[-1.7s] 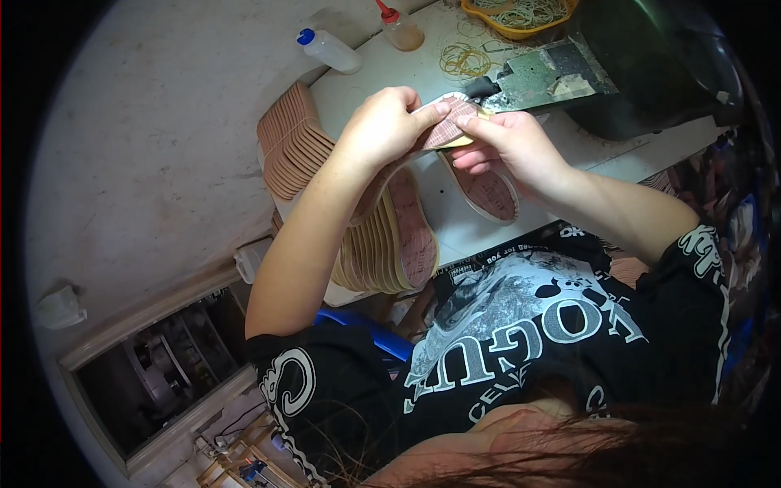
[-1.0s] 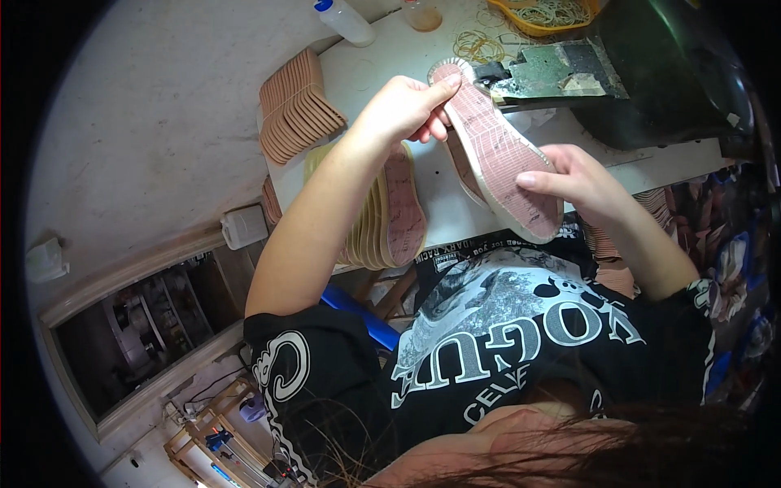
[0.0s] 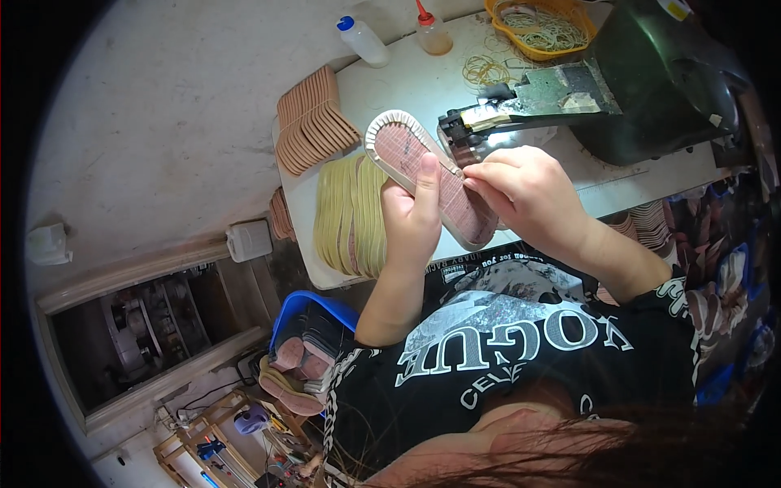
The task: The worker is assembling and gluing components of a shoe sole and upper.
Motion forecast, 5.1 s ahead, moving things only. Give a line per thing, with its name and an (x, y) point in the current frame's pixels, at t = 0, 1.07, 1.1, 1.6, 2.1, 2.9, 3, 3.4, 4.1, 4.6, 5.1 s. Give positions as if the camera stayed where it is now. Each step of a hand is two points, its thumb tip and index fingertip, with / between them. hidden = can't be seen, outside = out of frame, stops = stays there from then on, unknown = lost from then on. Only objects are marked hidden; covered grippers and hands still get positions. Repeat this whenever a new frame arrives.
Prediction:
pink insole with folded cream edging: (437, 183) (447, 180) (450, 181) (457, 174) (490, 146) (469, 173) (464, 176) (472, 181) stops
pink insole with yellow edging: hidden hidden hidden hidden hidden (406, 211) (408, 210) (403, 209) (360, 215) (368, 219) (437, 231)
left hand: (429, 156)/(448, 163) (446, 166)/(456, 176) (453, 168)/(459, 177) (427, 135)/(426, 124) (463, 84)/(444, 99) (420, 227)/(397, 221) (424, 227)/(404, 222) (415, 218)/(405, 219) (380, 223)/(378, 228) (372, 241)/(376, 240) (419, 231)/(388, 214)
right hand: (478, 188)/(474, 174) (479, 194)/(479, 180) (480, 194)/(480, 181) (502, 193)/(487, 186) (522, 169)/(504, 165) (483, 207)/(501, 201) (485, 200)/(503, 189) (476, 246)/(480, 240) (435, 240)/(434, 210) (418, 250)/(419, 243) (482, 265)/(482, 252)

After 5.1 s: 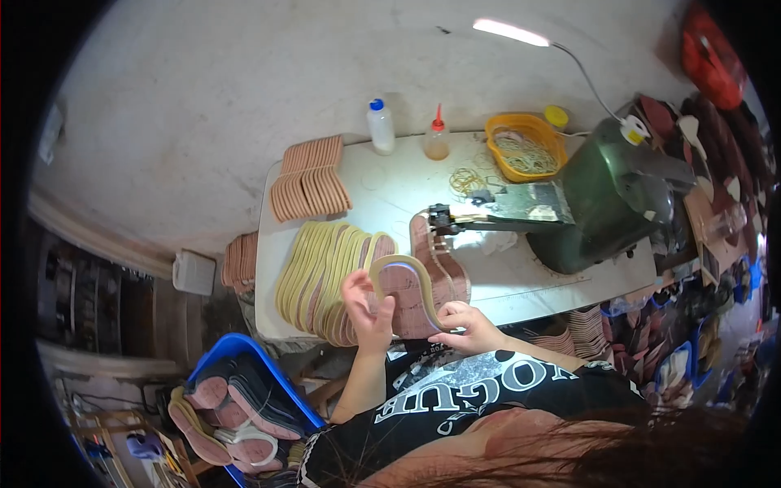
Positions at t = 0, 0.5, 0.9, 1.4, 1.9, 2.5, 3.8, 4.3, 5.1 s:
pink insole with yellow edging: (406, 299) (436, 291) (459, 265) (461, 266) (455, 265) (436, 234) (437, 214) (417, 211) (444, 263)
left hand: (389, 297)/(363, 277) (440, 292)/(432, 274) (469, 256)/(462, 242) (474, 257)/(466, 239) (466, 253)/(452, 241) (436, 193)/(432, 183) (437, 204)/(437, 192) (435, 205)/(419, 202) (450, 221)/(434, 241)
right hand: (434, 342)/(436, 331) (457, 305)/(435, 306) (469, 289)/(462, 297) (479, 290)/(472, 296) (475, 283)/(476, 297) (458, 284)/(444, 286) (455, 227)/(433, 232) (465, 212)/(440, 224) (470, 217)/(453, 220)

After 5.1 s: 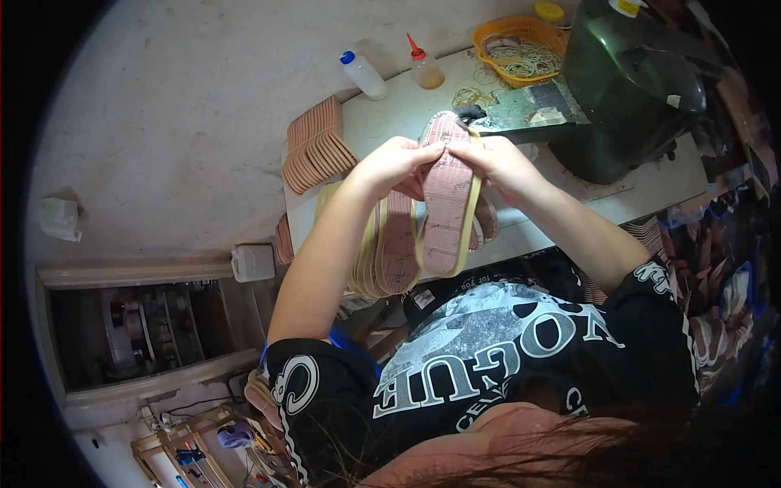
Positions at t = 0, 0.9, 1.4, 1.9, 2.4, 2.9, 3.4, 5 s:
pink insole with yellow edging: (448, 195) (459, 167) (443, 135) (433, 133) (410, 156) (421, 202) (475, 172) (464, 212)
left hand: (445, 149)/(437, 173) (443, 127)/(424, 148) (419, 91)/(393, 97) (441, 129)/(428, 119) (434, 142)/(418, 144) (442, 143)/(433, 162) (450, 119)/(429, 150) (470, 220)/(443, 167)
right hand: (458, 140)/(446, 147) (483, 221)/(474, 226) (456, 156)/(445, 165) (455, 138)/(442, 158) (455, 139)/(445, 157) (452, 139)/(444, 151) (504, 192)/(498, 199) (481, 220)/(471, 183)

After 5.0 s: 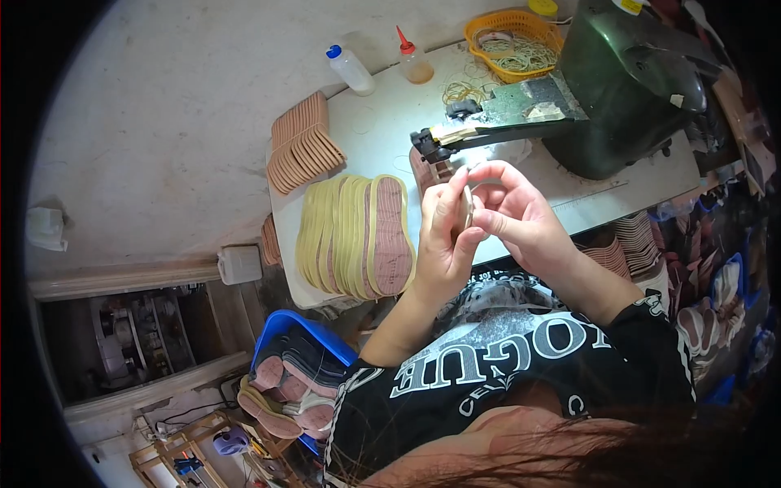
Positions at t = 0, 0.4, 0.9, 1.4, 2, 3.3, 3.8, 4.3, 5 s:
pink insole with yellow edging: (464, 210) (444, 199) (454, 201) (455, 200) (457, 196) (388, 173) (457, 219) (460, 227) (463, 249)
left hand: (470, 218)/(441, 163) (459, 217)/(425, 165) (467, 214)/(443, 166) (466, 212)/(441, 166) (440, 208)/(456, 187) (417, 143)/(394, 154) (462, 239)/(444, 256) (488, 249)/(440, 193) (495, 282)/(456, 211)
right hand: (484, 218)/(471, 179) (466, 209)/(463, 167) (464, 200)/(457, 171) (469, 188)/(462, 174) (472, 193)/(462, 149) (449, 139)/(437, 158) (462, 217)/(456, 190) (488, 236)/(482, 181) (486, 258)/(471, 216)

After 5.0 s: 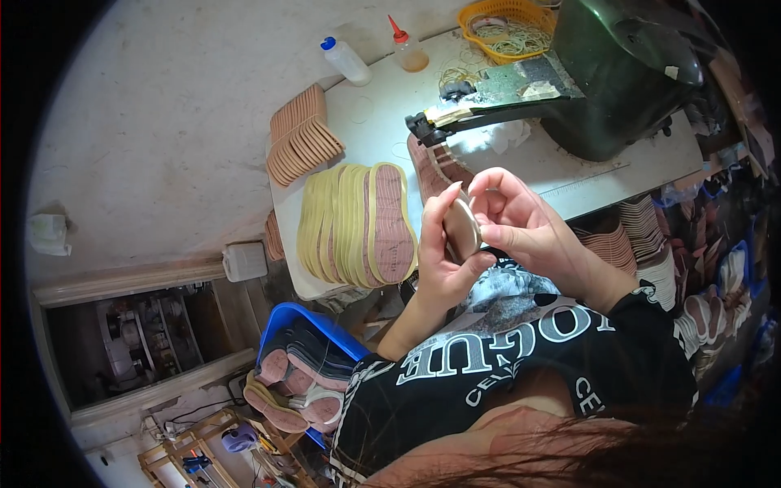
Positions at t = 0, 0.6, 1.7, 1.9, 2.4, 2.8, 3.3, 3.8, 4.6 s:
pink insole with yellow edging: (461, 228) (459, 222) (383, 254) (365, 255) (337, 261) (349, 256) (394, 261) (404, 269) (399, 277)
white plastic bottle with blue cap: (347, 61) (347, 61) (347, 61) (347, 61) (356, 56) (309, 109) (353, 213) (361, 214) (354, 221)
left hand: (496, 263)/(454, 191) (490, 249)/(446, 184) (370, 238)/(362, 201) (331, 252)/(347, 209) (303, 267)/(327, 215) (300, 247)/(318, 203) (336, 244)/(360, 213) (339, 243)/(372, 225) (335, 250)/(367, 234)
right hand: (484, 236)/(469, 194) (481, 226)/(475, 201) (372, 171)/(357, 143) (363, 75)/(378, 48) (349, 64)/(365, 36) (310, 109)/(307, 63) (390, 228)/(356, 185) (399, 223)/(359, 184) (388, 227)/(354, 193)

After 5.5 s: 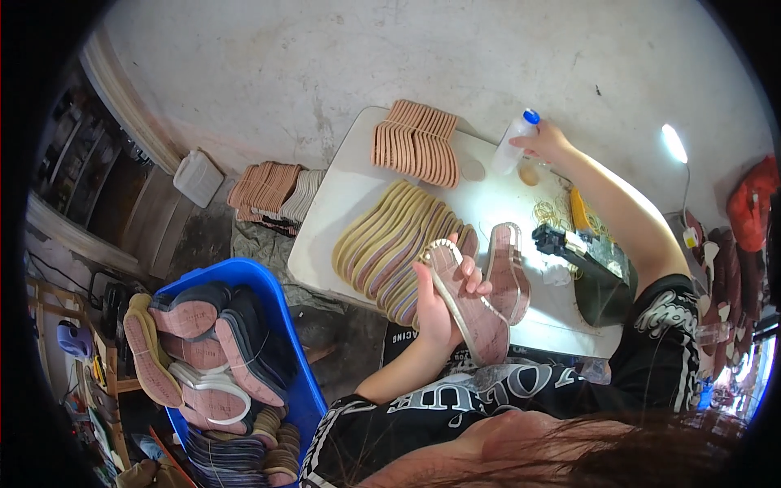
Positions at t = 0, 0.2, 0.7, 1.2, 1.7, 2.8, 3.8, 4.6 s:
pink insole with yellow edging: (465, 305) (458, 299) (453, 290) (504, 320) (536, 322) (539, 299) (579, 304) (574, 299)
left hand: (410, 263)/(455, 237) (402, 258)/(447, 233) (397, 253)/(442, 228) (458, 269)/(507, 249) (506, 271)/(541, 260) (532, 276)/(530, 241) (580, 322)/(578, 279) (577, 318)/(574, 285)
right hand: (512, 143)/(527, 135) (506, 149)/(519, 144) (495, 209)/(488, 161) (516, 297)/(495, 260) (547, 300)/(544, 270) (565, 319)/(592, 284) (597, 305)/(591, 306) (580, 302)/(579, 271)

